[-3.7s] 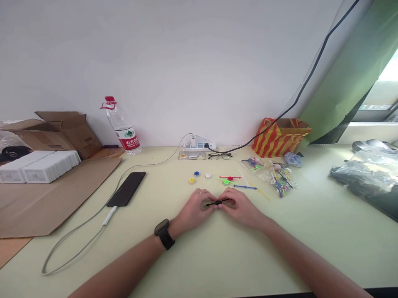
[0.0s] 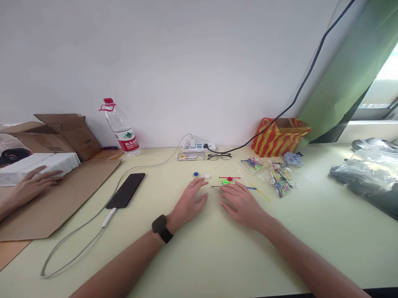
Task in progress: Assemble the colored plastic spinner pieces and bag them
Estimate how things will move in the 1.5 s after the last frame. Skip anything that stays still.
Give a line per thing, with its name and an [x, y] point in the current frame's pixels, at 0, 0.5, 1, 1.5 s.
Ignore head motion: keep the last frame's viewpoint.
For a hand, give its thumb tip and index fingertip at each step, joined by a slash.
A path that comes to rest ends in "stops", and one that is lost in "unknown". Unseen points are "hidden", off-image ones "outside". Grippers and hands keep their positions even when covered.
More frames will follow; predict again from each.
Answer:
white round spinner base: [207, 176] [209, 185] [211, 196] [209, 200]
left hand: [206, 194]/[210, 184] [209, 192]/[215, 178] [212, 199]/[217, 196] [216, 206]/[214, 198]
right hand: [223, 204]/[220, 201] [221, 204]/[217, 198] [248, 178]/[242, 177] [248, 177]/[247, 180]

